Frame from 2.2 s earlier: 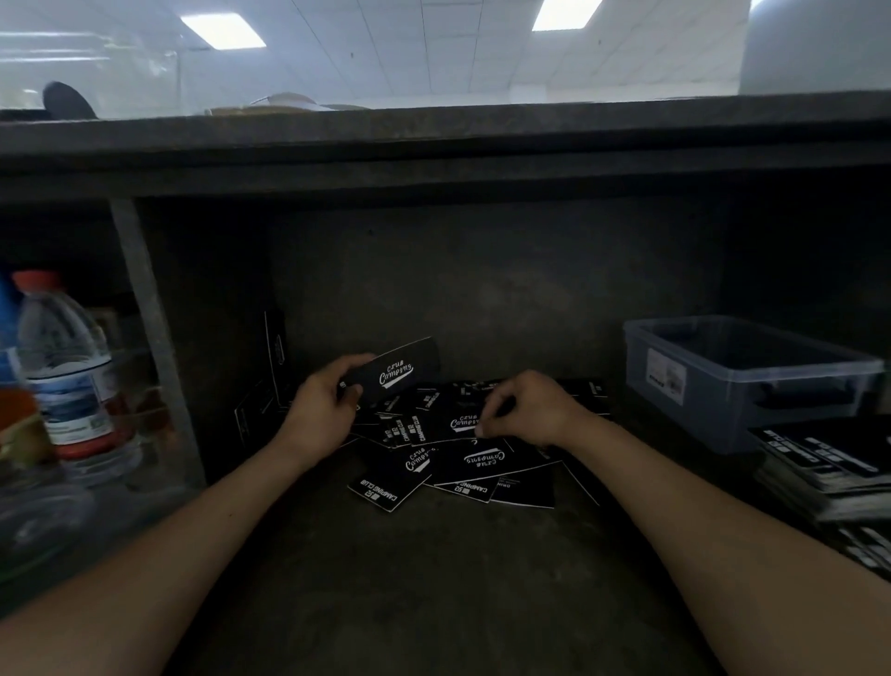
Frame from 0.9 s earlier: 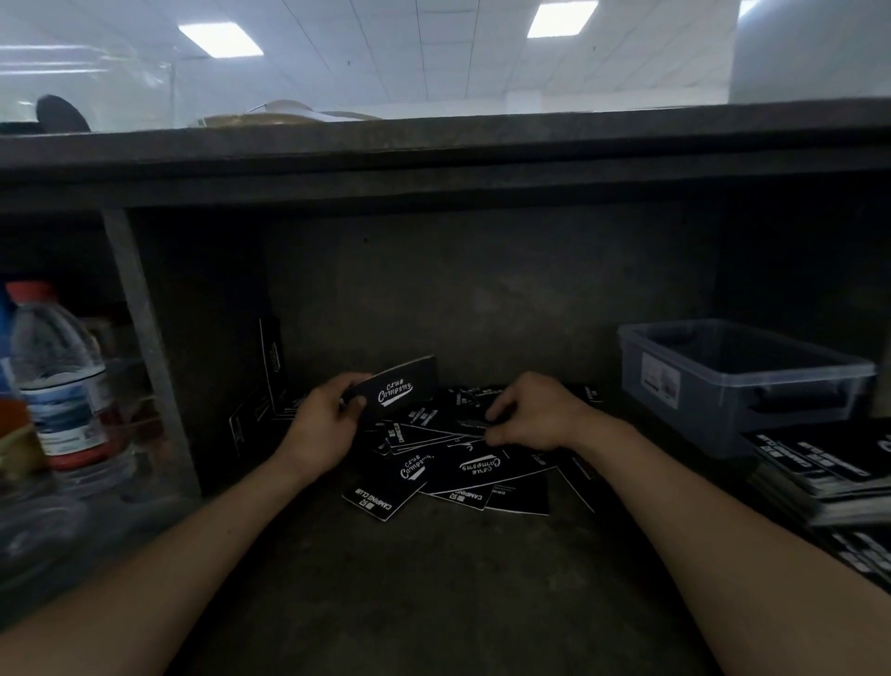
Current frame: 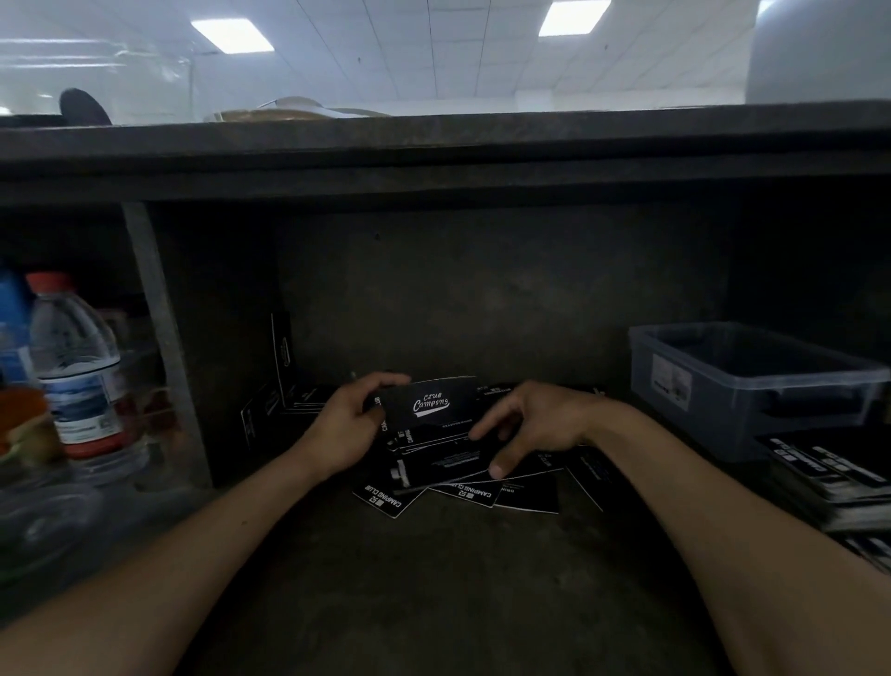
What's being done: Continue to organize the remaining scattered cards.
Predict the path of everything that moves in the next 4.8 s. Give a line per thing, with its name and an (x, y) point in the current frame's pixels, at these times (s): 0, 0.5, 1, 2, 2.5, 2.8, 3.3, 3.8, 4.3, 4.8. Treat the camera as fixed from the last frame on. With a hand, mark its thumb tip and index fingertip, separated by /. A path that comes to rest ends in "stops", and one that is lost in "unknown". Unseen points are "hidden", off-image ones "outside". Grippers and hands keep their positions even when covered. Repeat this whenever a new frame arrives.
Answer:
stack of black cards: (425, 404) (420, 411) (410, 401) (414, 409) (414, 415) (414, 415) (411, 407) (416, 409) (408, 392) (416, 412)
black printed card: (448, 461) (433, 411) hidden hidden hidden hidden hidden hidden hidden hidden
black printed card: hidden hidden hidden (449, 447) (442, 411) (465, 389) (482, 362) (459, 401) hidden hidden
black printed card: hidden hidden hidden hidden (445, 446) (445, 446) (445, 446) (445, 446) (451, 444) (441, 413)
left hand: (382, 408)/(407, 384) (404, 409)/(418, 386) (378, 403)/(397, 383) (390, 420)/(393, 393) (402, 433)/(407, 393) (392, 422)/(403, 388) (375, 418)/(394, 385) (389, 410)/(408, 387) (375, 401)/(395, 374) (405, 418)/(417, 388)
right hand: (491, 477)/(467, 439) (481, 397)/(471, 382) (480, 440)/(477, 422) (466, 456)/(470, 429) (486, 402)/(492, 394) (515, 366)/(516, 359) (476, 361)/(489, 357) (487, 397)/(512, 355) (478, 442)/(474, 399) (471, 411)/(476, 381)

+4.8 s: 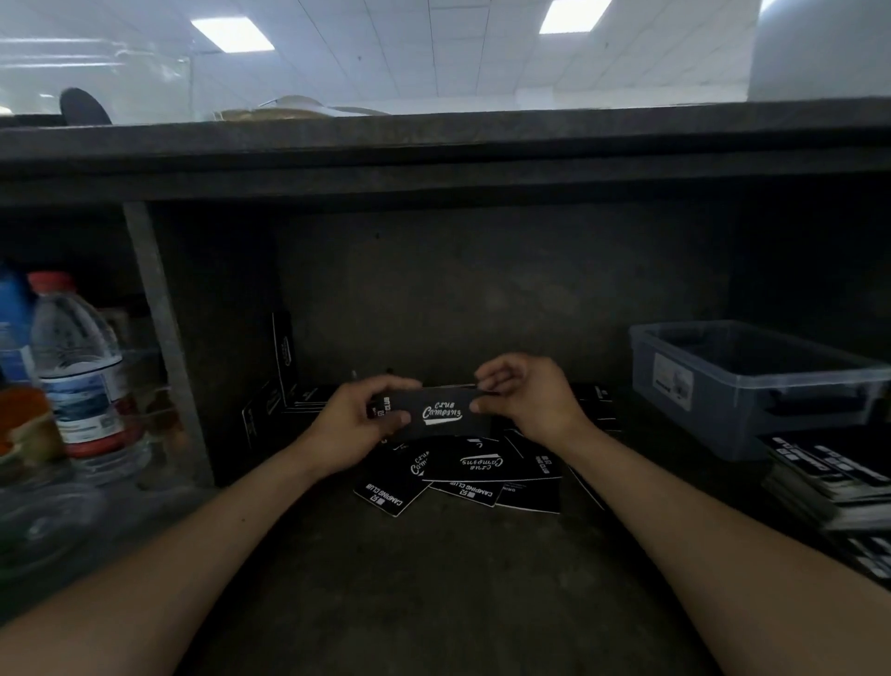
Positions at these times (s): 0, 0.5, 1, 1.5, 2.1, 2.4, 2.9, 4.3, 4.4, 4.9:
stack of black cards: (418, 411) (400, 393) (420, 415) (403, 400) (407, 389) (409, 402) (411, 405) (416, 408) (416, 413) (415, 402)
black printed card: hidden hidden hidden hidden hidden (517, 412) (505, 359) hidden hidden hidden
black printed card: hidden hidden hidden hidden hidden hidden hidden (505, 341) (472, 379) hidden
left hand: (406, 417)/(418, 387) (371, 416)/(384, 377) (400, 403)/(420, 388) (365, 403)/(390, 375) (373, 401)/(386, 371) (369, 407)/(392, 379) (373, 410)/(398, 382) (380, 410)/(404, 386) (398, 410)/(408, 383) (367, 396)/(393, 379)
right hand: (473, 410)/(478, 380) (480, 425)/(477, 409) (466, 400)/(469, 394) (479, 437)/(473, 422) (529, 402)/(521, 391) (519, 426)/(539, 411) (522, 371)/(525, 344) (513, 370)/(523, 343) (491, 404)/(494, 372) (535, 449)/(501, 414)

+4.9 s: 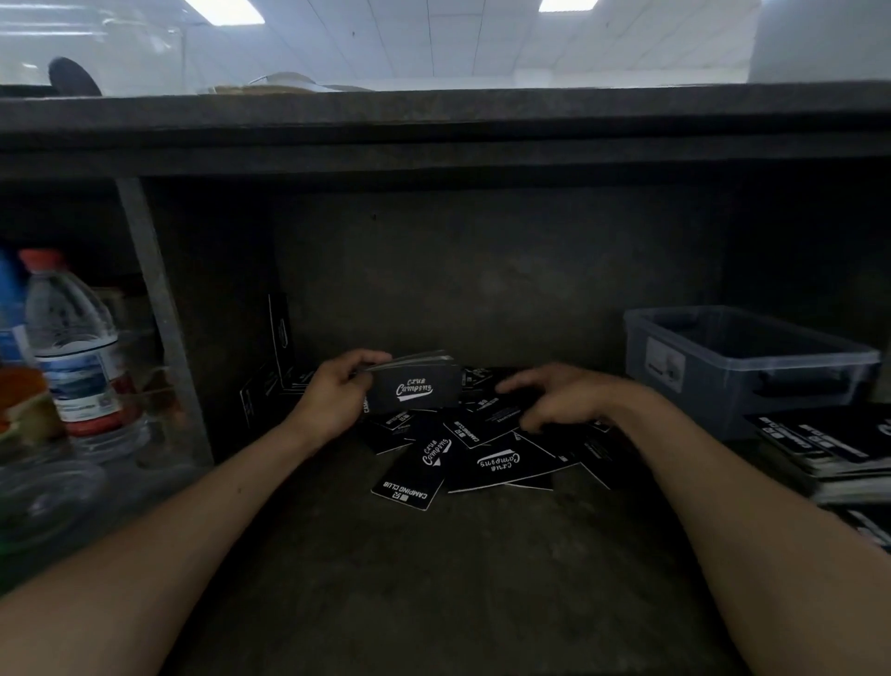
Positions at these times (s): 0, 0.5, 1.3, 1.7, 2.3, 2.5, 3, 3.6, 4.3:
black printed card: (490, 422) (494, 423) (450, 390) hidden hidden hidden hidden hidden hidden
black printed card: hidden hidden (524, 436) (519, 415) (463, 393) hidden hidden hidden hidden
black printed card: (498, 463) (498, 463) (498, 463) (498, 463) (498, 463) (498, 463) (487, 372) (427, 384) hidden
black printed card: (419, 471) (419, 471) (419, 471) (419, 471) (419, 471) (419, 471) (419, 471) (419, 471) (442, 397)
left hand: (364, 378)/(390, 361) (383, 390)/(399, 366) (398, 394)/(410, 368) (378, 383)/(400, 371) (419, 405)/(419, 373) (388, 388)/(405, 366) (380, 393)/(404, 372) (386, 387)/(399, 363) (404, 396)/(412, 371)
right hand: (529, 430)/(496, 395) (511, 439)/(499, 410) (476, 394)/(491, 369) (526, 418)/(514, 394) (475, 389)/(491, 369) (493, 436)/(480, 401) (486, 367)/(482, 329) (453, 413)/(470, 376) (487, 399)/(493, 372)

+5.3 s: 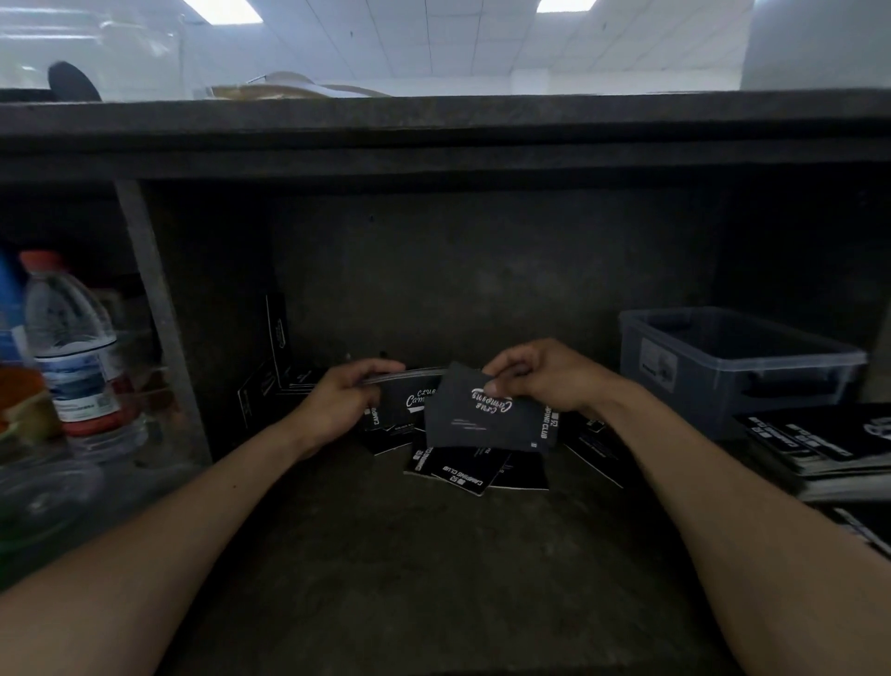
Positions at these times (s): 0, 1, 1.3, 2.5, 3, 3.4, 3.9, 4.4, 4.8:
black printed card: (487, 407) (426, 389) hidden hidden hidden hidden hidden hidden hidden
black printed card: hidden hidden hidden (567, 425) (478, 407) (453, 402) hidden hidden hidden
black printed card: hidden hidden hidden hidden (411, 471) (411, 471) (414, 469) (446, 399) hidden
left hand: (370, 402)/(399, 372) (377, 390)/(397, 368) (378, 398)/(399, 370) (389, 404)/(405, 371) (386, 406)/(409, 371) (407, 413)/(413, 372) (369, 397)/(397, 370) (403, 407)/(404, 377) (373, 393)/(396, 365)
right hand: (486, 395)/(481, 381) (449, 460)/(451, 420) (462, 383)/(441, 360) (540, 434)/(575, 397) (480, 371)/(488, 380) (465, 389)/(470, 383) (453, 467)/(436, 431) (465, 376)/(473, 377) (522, 412)/(522, 389)

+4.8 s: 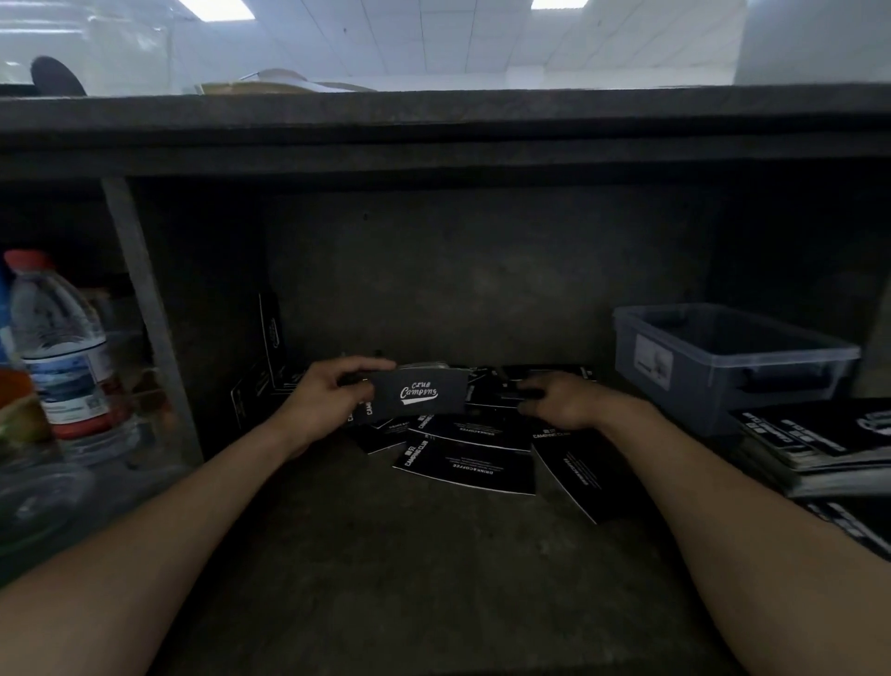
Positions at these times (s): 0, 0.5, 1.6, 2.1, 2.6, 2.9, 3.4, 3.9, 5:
stack of black cards: (414, 392) (413, 392) (409, 384) (406, 390) (424, 399) (425, 401) (424, 401) (421, 399) (392, 388)
black printed card: (508, 394) (516, 357) hidden hidden hidden hidden hidden hidden hidden
black printed card: (475, 428) (475, 428) (458, 404) (441, 408) hidden hidden hidden hidden hidden
black printed card: (581, 474) (581, 474) (581, 474) (581, 474) (613, 488) (615, 497) (523, 373) hidden hidden
black printed card: (469, 466) (469, 466) (469, 466) (469, 466) (469, 466) (469, 466) (469, 466) (462, 473) (392, 392)
left hand: (368, 392)/(391, 364) (381, 406)/(392, 369) (370, 395)/(390, 369) (397, 405)/(400, 372) (388, 410)/(408, 373) (388, 410)/(407, 372) (418, 425)/(414, 367) (384, 404)/(411, 369) (355, 395)/(379, 364)
right hand: (518, 410)/(517, 386) (552, 347)/(540, 349) (495, 407)/(487, 400) (473, 379)/(470, 373) (559, 480)/(565, 444) (574, 502)/(567, 442) (551, 352)/(534, 346) (505, 480)/(483, 443) (503, 429)/(507, 412)

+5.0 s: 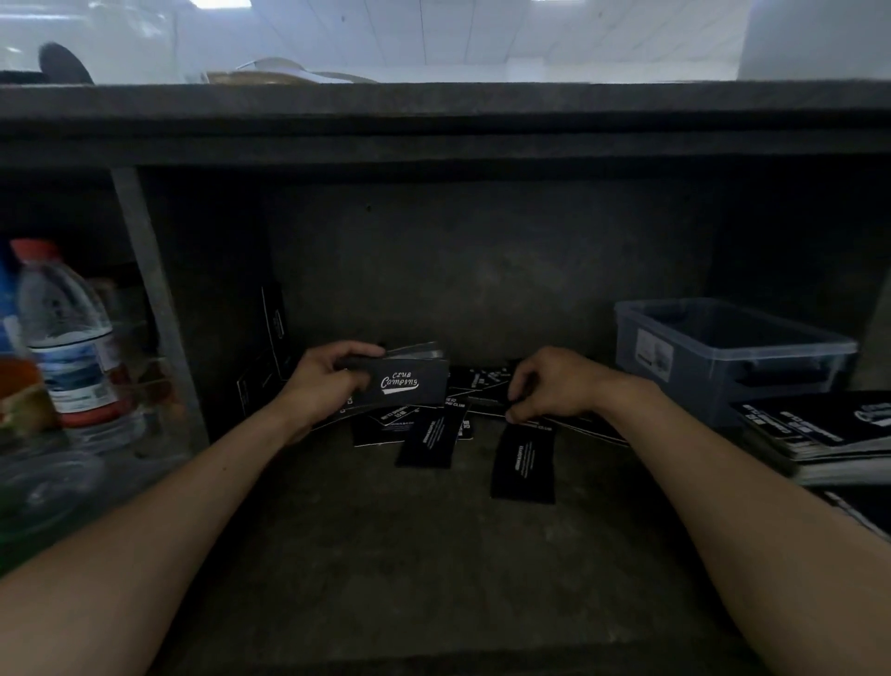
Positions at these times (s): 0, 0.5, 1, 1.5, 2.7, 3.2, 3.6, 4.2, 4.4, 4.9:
stack of black cards: (397, 379) (406, 378) (408, 386) (408, 374) (418, 385) (418, 384) (413, 385) (413, 381) (407, 383) (406, 382)
black printed card: (501, 401) (517, 403) (473, 372) hidden hidden hidden hidden hidden hidden hidden
black printed card: hidden hidden hidden hidden (560, 395) (581, 389) (548, 374) (442, 382) hidden hidden
left hand: (360, 386)/(384, 356) (370, 390)/(395, 360) (382, 397)/(403, 359) (385, 385)/(392, 346) (387, 398)/(406, 358) (391, 398)/(405, 358) (381, 398)/(407, 360) (400, 391)/(404, 360) (372, 391)/(393, 357) (388, 392)/(392, 359)
right hand: (507, 420)/(510, 403) (529, 365)/(519, 337) (499, 425)/(492, 393) (459, 430)/(497, 404) (523, 403)/(548, 384) (550, 394)/(568, 381) (528, 344)/(532, 362) (459, 380)/(466, 344) (511, 400)/(506, 390) (525, 405)/(538, 385)

